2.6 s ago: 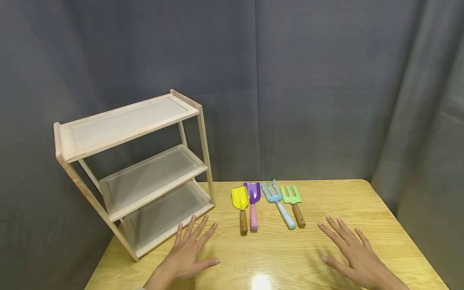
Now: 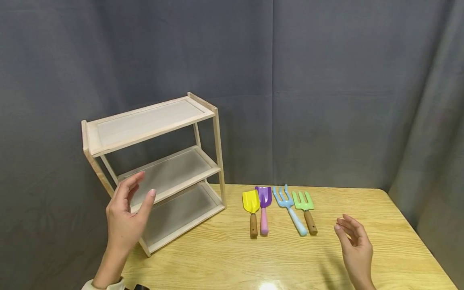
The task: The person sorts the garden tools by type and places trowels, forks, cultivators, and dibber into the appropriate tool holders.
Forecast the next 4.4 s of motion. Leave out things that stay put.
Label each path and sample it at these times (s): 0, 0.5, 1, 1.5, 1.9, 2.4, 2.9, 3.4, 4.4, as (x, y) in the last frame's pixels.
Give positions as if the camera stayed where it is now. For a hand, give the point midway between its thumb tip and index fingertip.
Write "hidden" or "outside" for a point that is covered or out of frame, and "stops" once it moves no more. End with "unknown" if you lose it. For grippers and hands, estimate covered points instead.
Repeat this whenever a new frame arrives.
left hand: (155, 181) (137, 168) (116, 155) (101, 147) (96, 143) (97, 141) (101, 141) (104, 143) (108, 140)
right hand: (335, 216) (332, 216) (329, 214) (323, 215) (321, 216) (319, 217) (318, 218) (314, 219) (311, 220)

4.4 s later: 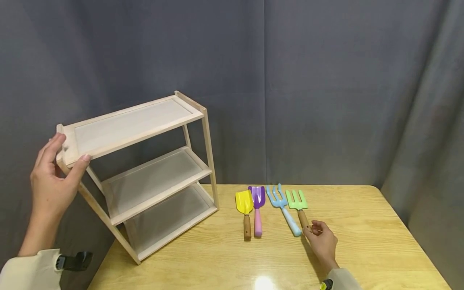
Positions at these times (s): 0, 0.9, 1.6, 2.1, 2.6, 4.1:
green garden fork with wooden handle: (300, 209) (299, 209) (301, 210) (302, 209) (305, 206) (287, 193)
right hand: (305, 220) (303, 221) (307, 221) (307, 218) (309, 216) (298, 208)

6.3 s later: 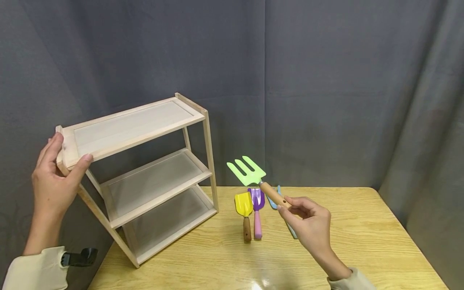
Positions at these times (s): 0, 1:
green garden fork with wooden handle: (261, 184) (249, 171)
right hand: (281, 201) (271, 188)

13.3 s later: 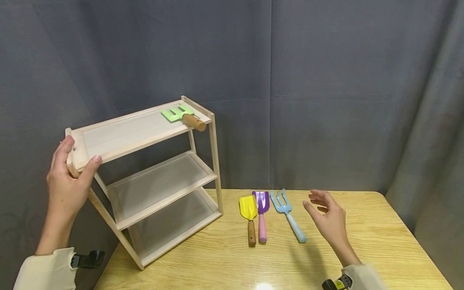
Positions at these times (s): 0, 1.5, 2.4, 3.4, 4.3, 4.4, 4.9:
right hand: (304, 194) (300, 222) (298, 229) (299, 231) (300, 226) stops

